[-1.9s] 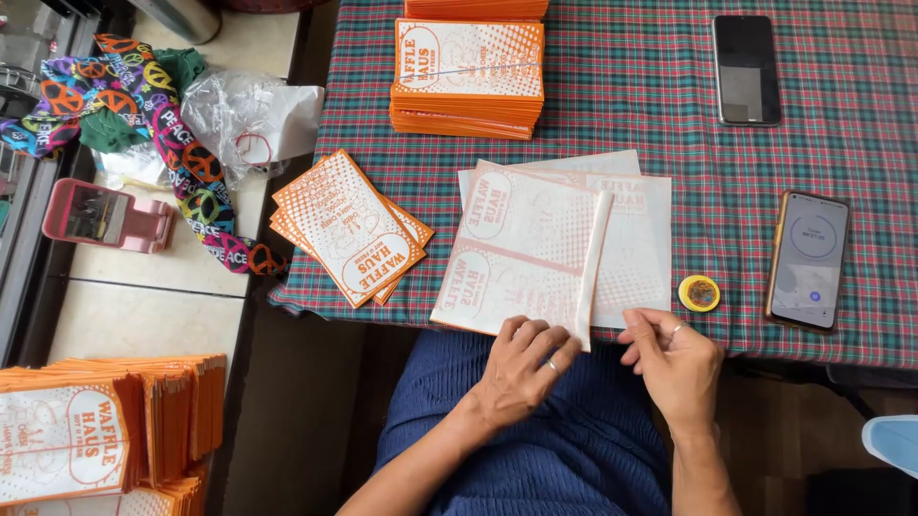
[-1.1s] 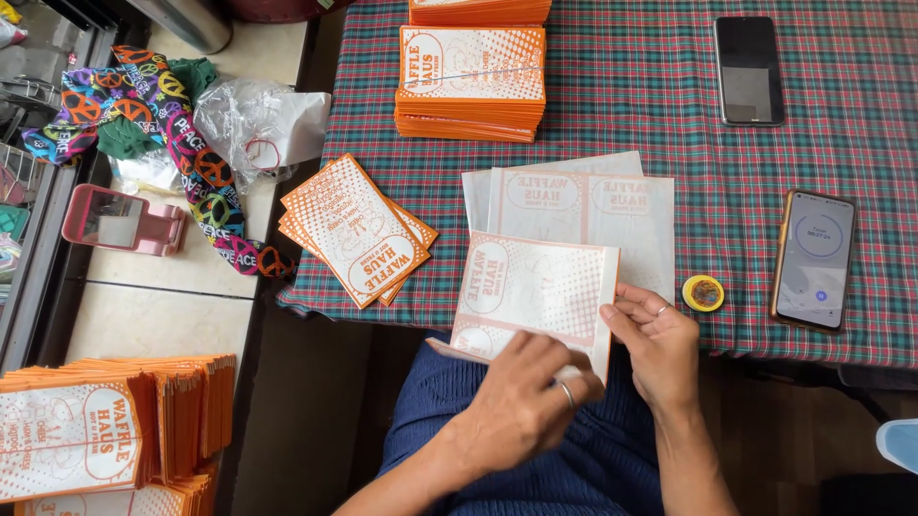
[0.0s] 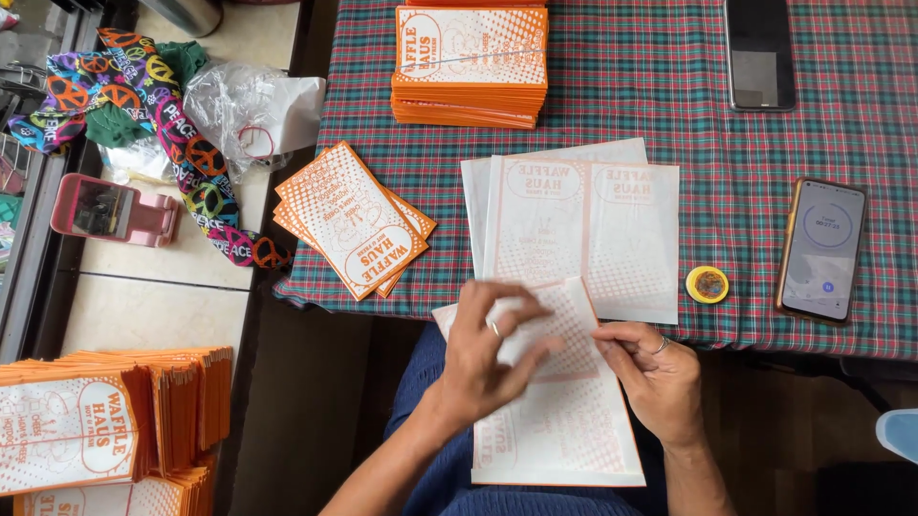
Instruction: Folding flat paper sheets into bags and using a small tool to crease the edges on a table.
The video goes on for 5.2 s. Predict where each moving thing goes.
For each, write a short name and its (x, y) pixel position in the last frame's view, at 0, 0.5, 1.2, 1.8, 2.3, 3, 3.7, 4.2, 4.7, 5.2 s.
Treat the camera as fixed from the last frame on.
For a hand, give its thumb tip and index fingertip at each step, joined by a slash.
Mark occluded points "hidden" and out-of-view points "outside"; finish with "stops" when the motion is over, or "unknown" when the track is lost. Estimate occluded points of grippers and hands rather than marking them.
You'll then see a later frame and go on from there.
orange and white printed paper bag sheet: (552, 384) (537, 358) (529, 334) (537, 372) (536, 354) (531, 360) (536, 361) (538, 366) (546, 371) (552, 373)
left hand: (560, 341)/(544, 313) (597, 449)/(611, 439) (601, 401)/(597, 389) (564, 335)/(563, 316) (538, 316)/(533, 314) (540, 325)/(530, 323) (541, 326)/(535, 323) (543, 324)/(535, 323) (549, 327)/(543, 328) (561, 325)/(556, 324)
right hand: (602, 344)/(596, 332) (608, 325)/(604, 312) (597, 329)/(602, 299) (587, 361)/(578, 335) (587, 379)/(590, 369) (599, 372)/(600, 368) (602, 371)/(603, 367) (608, 365)/(627, 349) (626, 358)/(631, 359) (627, 360)/(638, 348)

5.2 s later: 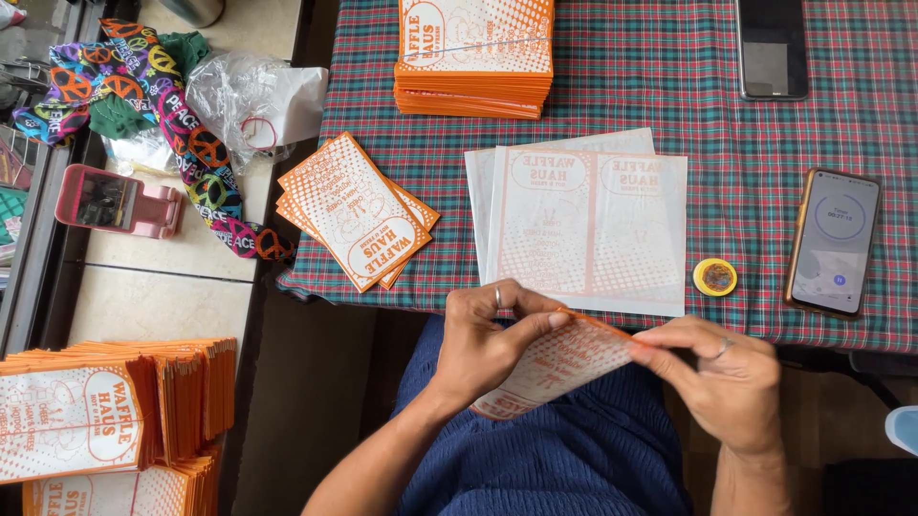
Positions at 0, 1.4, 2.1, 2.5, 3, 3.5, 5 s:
orange and white printed paper bag sheet: (554, 364) (563, 241) stops
small round yellow creasing tool: (714, 277) (714, 277) (714, 277) (714, 277) (714, 277) (640, 284) (572, 289)
left hand: (564, 315)/(558, 315) (528, 312)/(531, 310) (533, 307)/(531, 307) (534, 303)/(530, 305) (523, 308)/(535, 303) stops
right hand: (631, 352)/(642, 340) (593, 312)/(586, 310) (603, 318)/(591, 305) (602, 306)/(592, 300) (685, 280)/(683, 276) (623, 291)/(633, 283) (562, 301)/(565, 290)

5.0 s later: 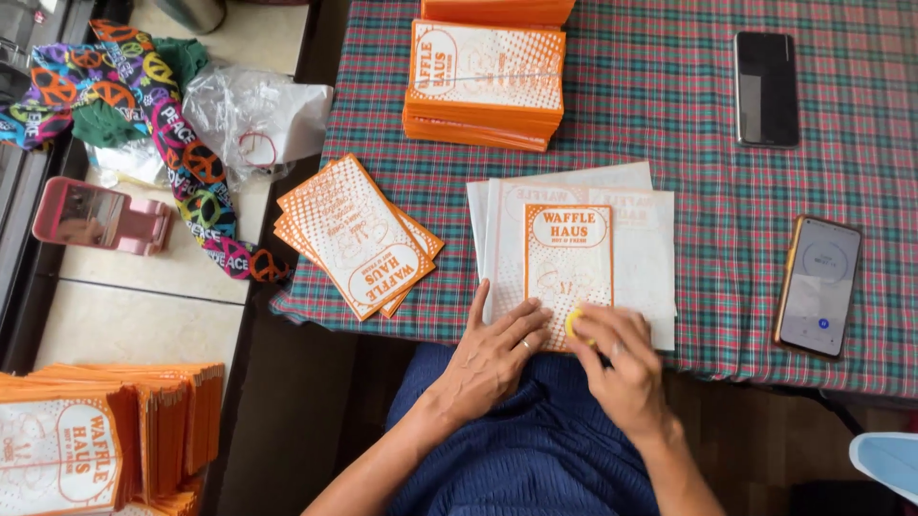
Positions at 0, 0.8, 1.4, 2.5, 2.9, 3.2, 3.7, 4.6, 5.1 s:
orange and white printed paper bag sheet: (568, 275) (575, 278) (362, 217) (359, 227) stops
thin stack of flat printed paper sheets: (577, 261) (577, 261) (581, 261) (599, 256) (607, 241) (608, 251) (604, 252) (606, 250) (594, 256)
small round yellow creasing tool: (581, 325) (718, 331) (743, 304) stops
left hand: (531, 347)/(544, 335) (538, 355)/(559, 336) (275, 195)/(246, 176) (525, 248)/(473, 213) (534, 255)/(525, 233) (536, 260)/(526, 239) (536, 265)/(531, 244) (532, 264)/(524, 275) (522, 282)/(511, 283)
right hand: (570, 335)/(574, 325) (703, 329)/(716, 323) (660, 290)/(681, 271) (664, 286)/(702, 268) (642, 280)/(677, 254) (640, 285)/(669, 263) (634, 275)/(662, 253) (651, 274)/(675, 256) (645, 287)/(667, 267)

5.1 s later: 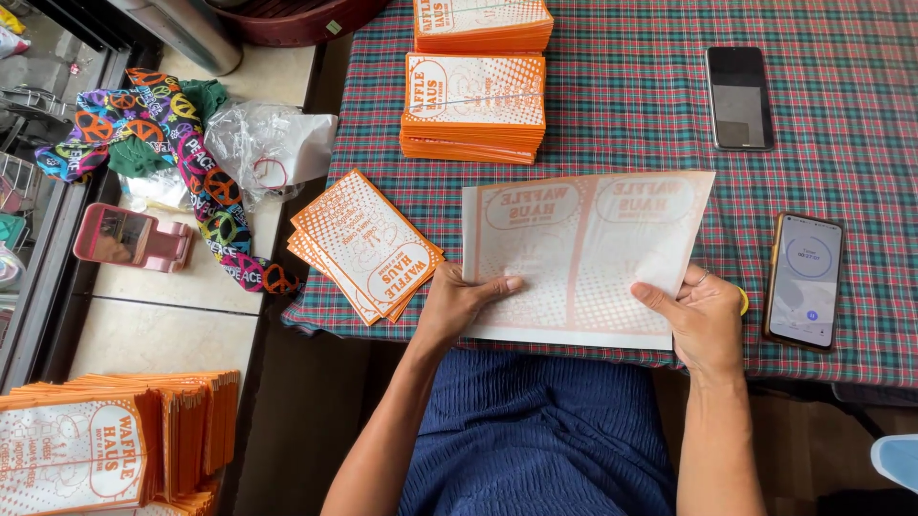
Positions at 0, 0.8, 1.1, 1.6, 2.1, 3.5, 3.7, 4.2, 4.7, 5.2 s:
thin stack of flat printed paper sheets: (581, 258) (571, 249) (568, 252) (566, 265) (558, 276) stops
left hand: (515, 286)/(506, 288) (523, 284)/(518, 278) (523, 288)/(519, 279) (522, 293)/(518, 290) (513, 355)/(511, 338) (476, 337)/(471, 338) (476, 332)/(469, 338) stops
right hand: (631, 286)/(651, 267) (575, 329)/(574, 335) (574, 331)/(573, 334) (572, 335)/(568, 337) (561, 339)/(558, 344) stops

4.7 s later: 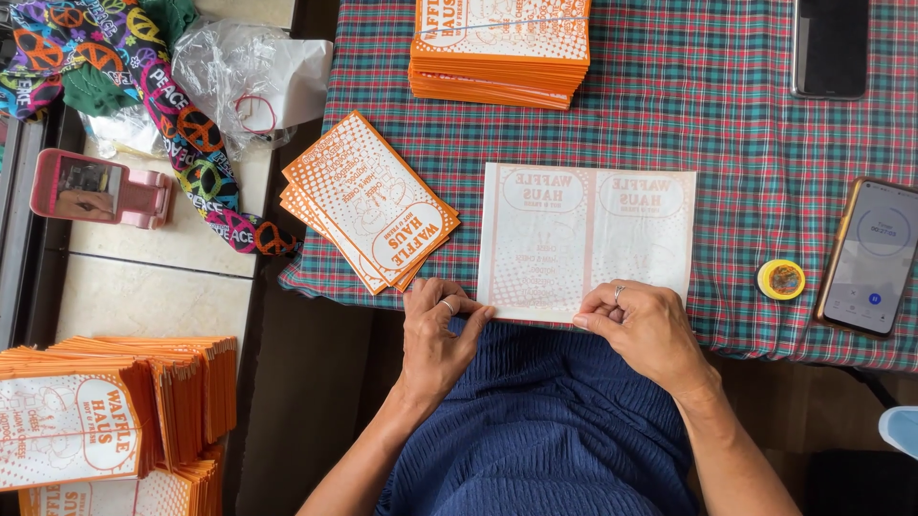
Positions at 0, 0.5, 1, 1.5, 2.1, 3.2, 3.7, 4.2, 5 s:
left hand: (492, 307)/(482, 313) (493, 308)/(481, 314) (494, 307)/(482, 314) (503, 324)/(506, 326) (510, 353)/(546, 322) (530, 349)/(592, 325) (525, 346)/(596, 323) (522, 345)/(592, 322) (528, 350)/(598, 330)
right hand: (585, 319)/(583, 319) (583, 319)/(583, 318) (582, 321)/(582, 318) (580, 322)/(580, 319) (606, 326)/(608, 322) (624, 330)/(629, 327) (623, 327)/(631, 323) (709, 333)/(709, 316) (646, 332)/(656, 332)

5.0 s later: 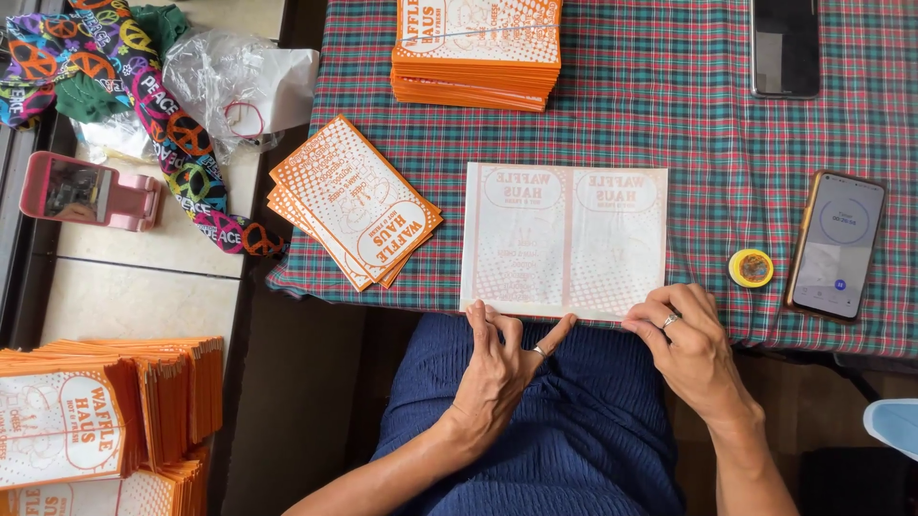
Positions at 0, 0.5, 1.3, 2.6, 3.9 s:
right hand: (624, 320)/(633, 320) (628, 318)/(636, 318) (611, 328)/(614, 313) (598, 314)/(607, 320) (632, 319)/(640, 310)

